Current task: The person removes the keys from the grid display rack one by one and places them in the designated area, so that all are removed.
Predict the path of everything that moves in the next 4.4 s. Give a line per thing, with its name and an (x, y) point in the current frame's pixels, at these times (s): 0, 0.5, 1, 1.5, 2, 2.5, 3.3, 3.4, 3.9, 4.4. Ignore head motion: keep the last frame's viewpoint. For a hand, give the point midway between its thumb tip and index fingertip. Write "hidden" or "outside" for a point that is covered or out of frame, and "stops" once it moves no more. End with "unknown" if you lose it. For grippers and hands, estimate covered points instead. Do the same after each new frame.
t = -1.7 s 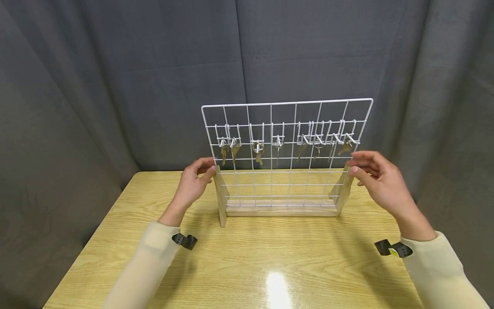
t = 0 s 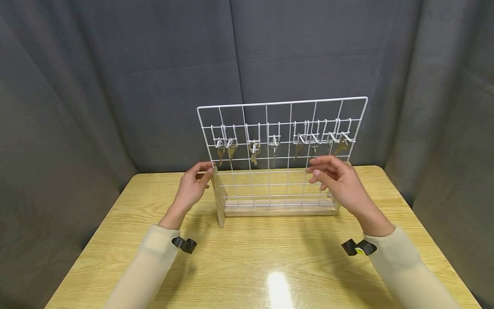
right hand: (308, 166) (299, 167) (287, 169) (277, 169) (268, 168) (258, 168) (245, 169) (244, 169) (239, 165) (234, 163)

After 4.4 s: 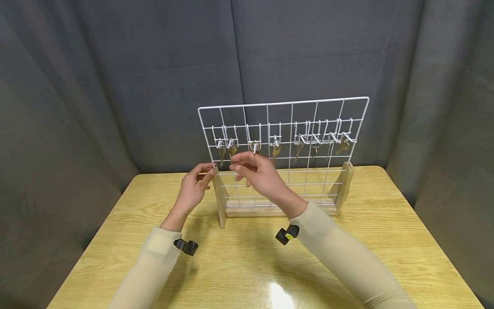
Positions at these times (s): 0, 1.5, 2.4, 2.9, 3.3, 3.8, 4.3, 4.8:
right hand: (235, 163) (227, 158) (225, 158) stops

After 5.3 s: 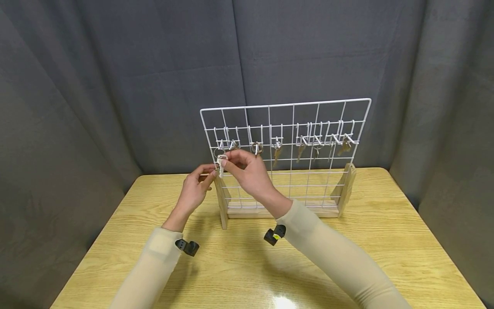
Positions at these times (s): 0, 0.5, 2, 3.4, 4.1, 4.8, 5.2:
silver key with ring: (222, 163) (219, 166) (228, 196) (232, 222) (232, 233) (234, 244) (235, 243)
right hand: (224, 161) (223, 164) (233, 190) (236, 214) (236, 224) (238, 234) (239, 235)

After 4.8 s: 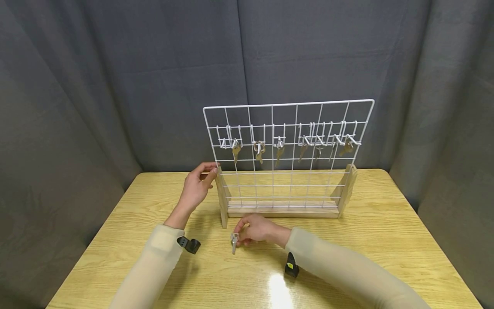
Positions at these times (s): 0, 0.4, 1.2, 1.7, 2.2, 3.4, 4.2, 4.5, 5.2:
right hand: (238, 232) (240, 233) (241, 235) (242, 232) (243, 227) (245, 206) (244, 190) (243, 186) (242, 175)

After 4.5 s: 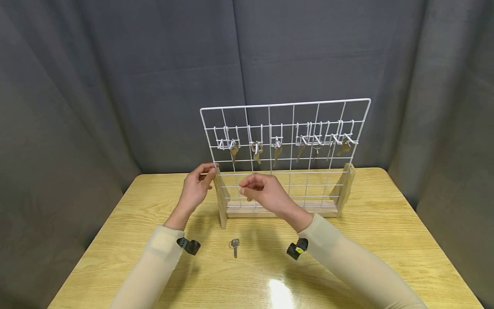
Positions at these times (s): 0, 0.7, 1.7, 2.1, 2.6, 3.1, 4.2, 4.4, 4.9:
silver key with ring: (234, 153) (234, 153) (234, 153) (234, 153) (233, 154) (232, 155) (230, 157) (230, 158) (230, 162)
right hand: (242, 187) (240, 176) (240, 159) (237, 159) (237, 160) (235, 157) (233, 155) (233, 156) (234, 160)

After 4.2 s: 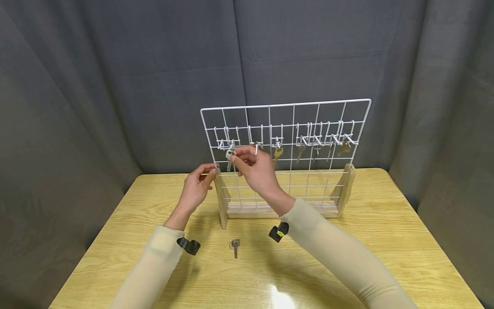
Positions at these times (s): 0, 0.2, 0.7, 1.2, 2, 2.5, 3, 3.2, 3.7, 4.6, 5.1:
silver key with ring: (230, 157) (231, 158) (230, 163) (227, 166) (231, 180) (236, 187) (240, 198) (242, 201) (244, 212) (246, 234) (246, 240)
right hand: (233, 155) (233, 157) (234, 161) (231, 164) (235, 175) (240, 182) (245, 191) (246, 195) (248, 206) (249, 225) (249, 232)

